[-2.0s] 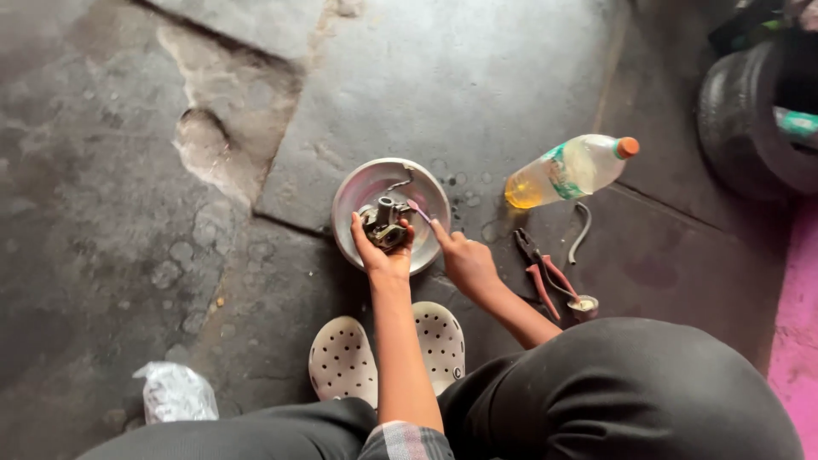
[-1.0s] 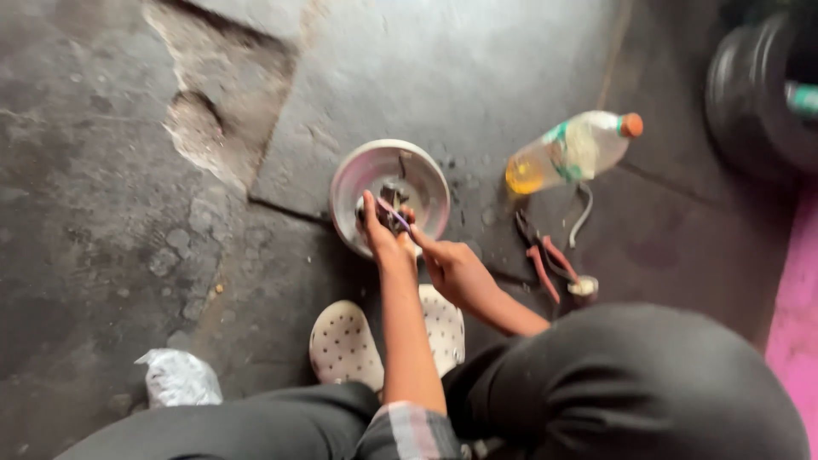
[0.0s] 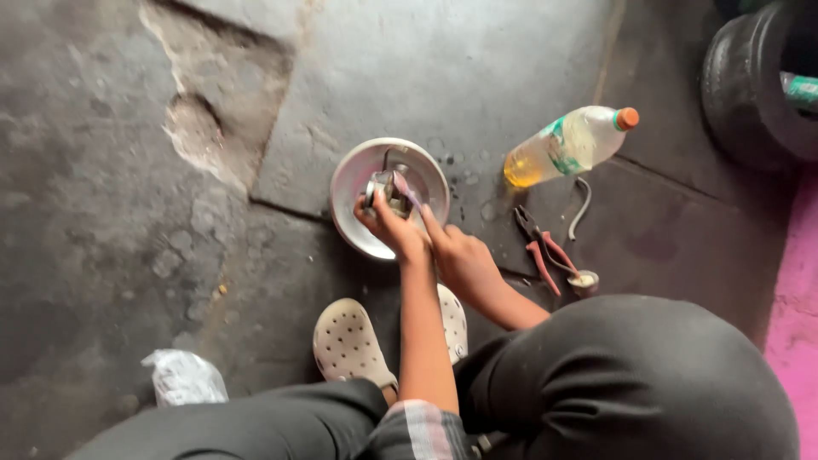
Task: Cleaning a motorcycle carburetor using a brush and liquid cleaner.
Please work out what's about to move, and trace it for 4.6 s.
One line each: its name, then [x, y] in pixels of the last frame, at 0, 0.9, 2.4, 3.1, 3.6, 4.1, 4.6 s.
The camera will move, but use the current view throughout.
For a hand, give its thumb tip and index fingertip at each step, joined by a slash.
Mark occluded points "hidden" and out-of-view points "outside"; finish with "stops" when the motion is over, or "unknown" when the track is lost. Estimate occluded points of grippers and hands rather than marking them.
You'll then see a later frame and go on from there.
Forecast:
metal carburetor: [387, 194] [367, 213] [375, 214] [374, 211] [372, 213] [365, 203] [386, 209]
purple toothbrush: [413, 199] [410, 236] [405, 224] [446, 210] [414, 254] [394, 213] [392, 208]
left hand: [374, 203]/[363, 202] [387, 205]/[372, 209] [377, 219]/[364, 220] [354, 204]/[357, 196] [341, 205]/[354, 193] [344, 199]/[352, 192] [355, 202]/[375, 201]
right hand: [442, 259]/[430, 218] [432, 259]/[419, 232] [438, 274]/[421, 233] [467, 244]/[455, 219] [454, 279]/[430, 248] [427, 263]/[409, 222] [442, 259]/[417, 222]

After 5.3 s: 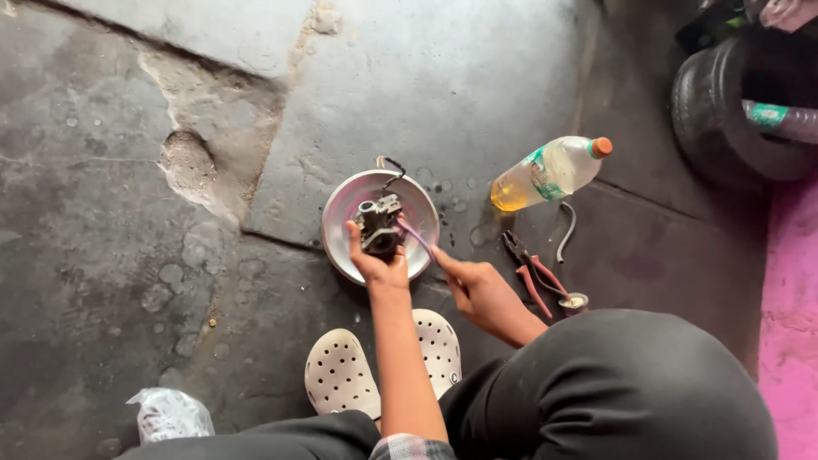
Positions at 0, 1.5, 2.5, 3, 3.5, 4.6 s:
metal carburetor: [380, 226] [394, 218] [359, 216] [370, 207] [377, 208] [379, 192]
purple toothbrush: [421, 239] [429, 223] [418, 231] [404, 229] [405, 231] [409, 200]
left hand: [351, 221]/[377, 206] [367, 219]/[390, 201] [330, 221]/[340, 202] [344, 207]/[354, 193] [349, 206]/[362, 193] [356, 207]/[372, 190]
right hand: [451, 278]/[435, 240] [449, 269]/[435, 234] [443, 274]/[424, 242] [445, 269]/[420, 235] [444, 261]/[418, 229] [444, 260]/[426, 222]

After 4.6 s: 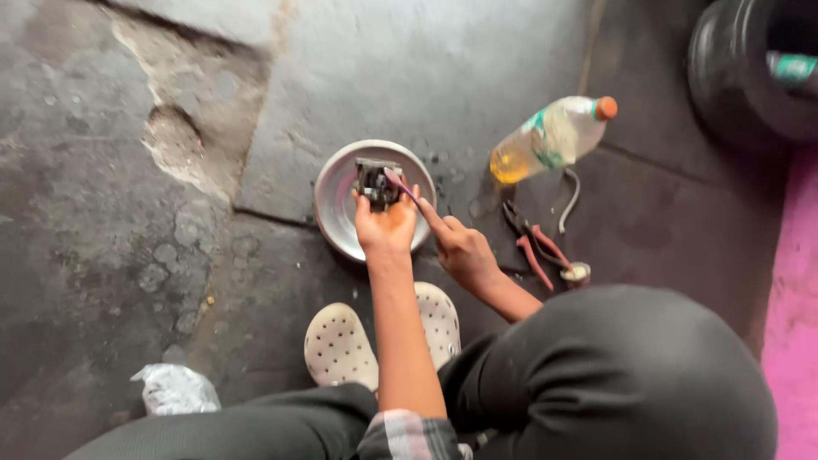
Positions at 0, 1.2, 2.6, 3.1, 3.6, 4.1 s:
metal carburetor: [380, 184] [385, 201] [378, 207] [400, 205] [413, 200] [457, 212]
purple toothbrush: [409, 193] [408, 205] [417, 223] [431, 238] [444, 231] hidden
left hand: [357, 200]/[372, 183] [361, 192]/[363, 189] [351, 192]/[367, 188] [384, 198]/[395, 166] [409, 203]/[396, 155] [465, 230]/[471, 157]
right hand: [445, 253]/[426, 214] [445, 253]/[422, 213] [461, 257]/[437, 220] [441, 256]/[420, 251] [453, 237]/[452, 237] [471, 242]/[470, 238]

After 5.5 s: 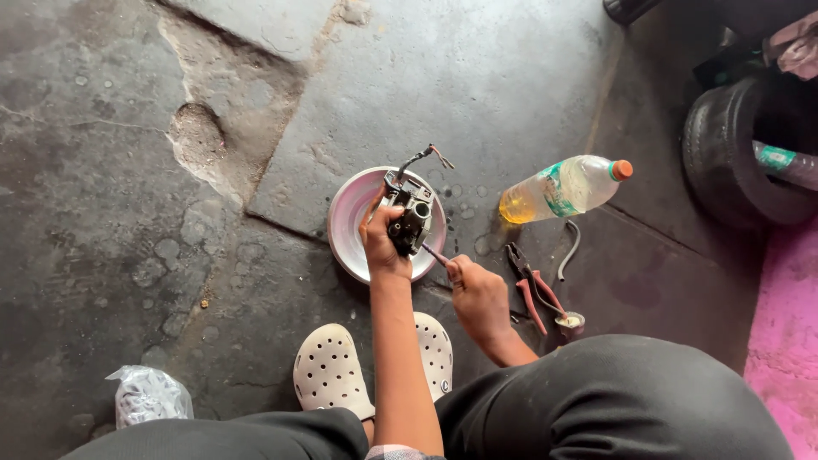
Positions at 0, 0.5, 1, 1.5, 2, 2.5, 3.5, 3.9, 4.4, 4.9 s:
metal carburetor: [409, 215] [420, 232] [418, 229] [375, 219] [362, 218] [367, 213] [400, 220] [410, 219] [403, 220] [409, 238]
purple toothbrush: [438, 257] [434, 278] [433, 264] [438, 254] [425, 249] [459, 237] [450, 240] [444, 238] [428, 233] [434, 245]
left hand: [396, 210]/[394, 180] [401, 232]/[422, 186] [405, 222]/[414, 189] [358, 209]/[374, 196] [324, 217]/[351, 198] [380, 223]/[353, 182] [426, 228]/[387, 194] [420, 221]/[401, 194] [392, 234]/[396, 208] [386, 231]/[390, 202]
right hand: [448, 265]/[453, 281] [445, 279]/[440, 303] [432, 274]/[442, 279] [452, 283]/[453, 296] [431, 254]/[430, 249] [484, 267]/[473, 254] [469, 258]/[467, 251] [458, 256]/[462, 256] [451, 258]/[452, 253] [459, 269]/[454, 258]

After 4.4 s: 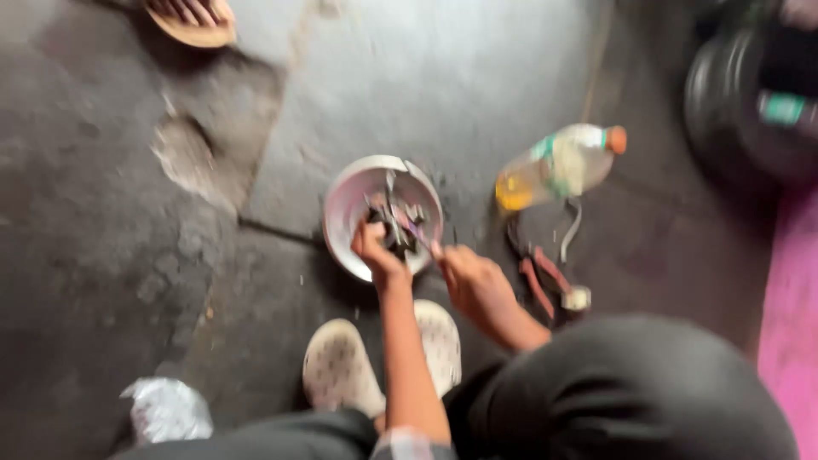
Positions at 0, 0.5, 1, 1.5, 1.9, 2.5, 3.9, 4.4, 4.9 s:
metal carburetor: [395, 225] [403, 242] [386, 236] [387, 222] [391, 220] [384, 231] [368, 222] [355, 227] [352, 225]
purple toothbrush: [419, 236] [426, 248] [453, 244] [444, 249] [436, 238] [424, 254] [414, 225] [392, 239] [400, 246]
left hand: [384, 239]/[387, 213] [378, 237]/[382, 207] [358, 238]/[368, 202] [353, 227]/[367, 196] [364, 219]/[368, 193] [362, 220]/[367, 204] [336, 215]/[346, 206] [327, 221]/[340, 208] [328, 222]/[343, 202]
right hand: [444, 260]/[444, 255] [453, 270]/[448, 260] [472, 278]/[467, 265] [462, 281]/[457, 265] [455, 266]/[452, 254] [441, 272]/[438, 264] [428, 257]/[423, 243] [419, 268]/[415, 259] [414, 265]/[415, 261]

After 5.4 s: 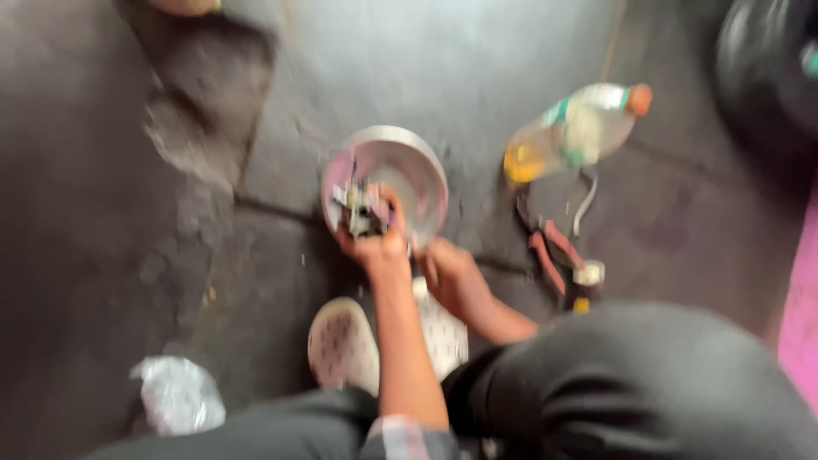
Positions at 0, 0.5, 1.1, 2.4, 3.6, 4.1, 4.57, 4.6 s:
metal carburetor: [363, 211] [367, 201] [368, 198] [378, 194] [357, 199] [366, 201] [379, 208] [380, 206]
purple toothbrush: [406, 235] [414, 212] [412, 225] [413, 234] [407, 228] [436, 203] [411, 219] [411, 218]
left hand: [339, 213]/[350, 189] [337, 209]/[350, 188] [344, 204]/[357, 176] [347, 193]/[371, 170] [323, 206]/[351, 181] [337, 204]/[358, 179] [347, 200]/[365, 182] [348, 201]/[366, 185]
right hand: [421, 254]/[421, 253] [429, 248]/[428, 243] [430, 252]/[428, 242] [445, 258]/[437, 241] [432, 239]/[426, 230] [455, 236]/[449, 225] [435, 241]/[433, 231] [436, 243]/[433, 232]

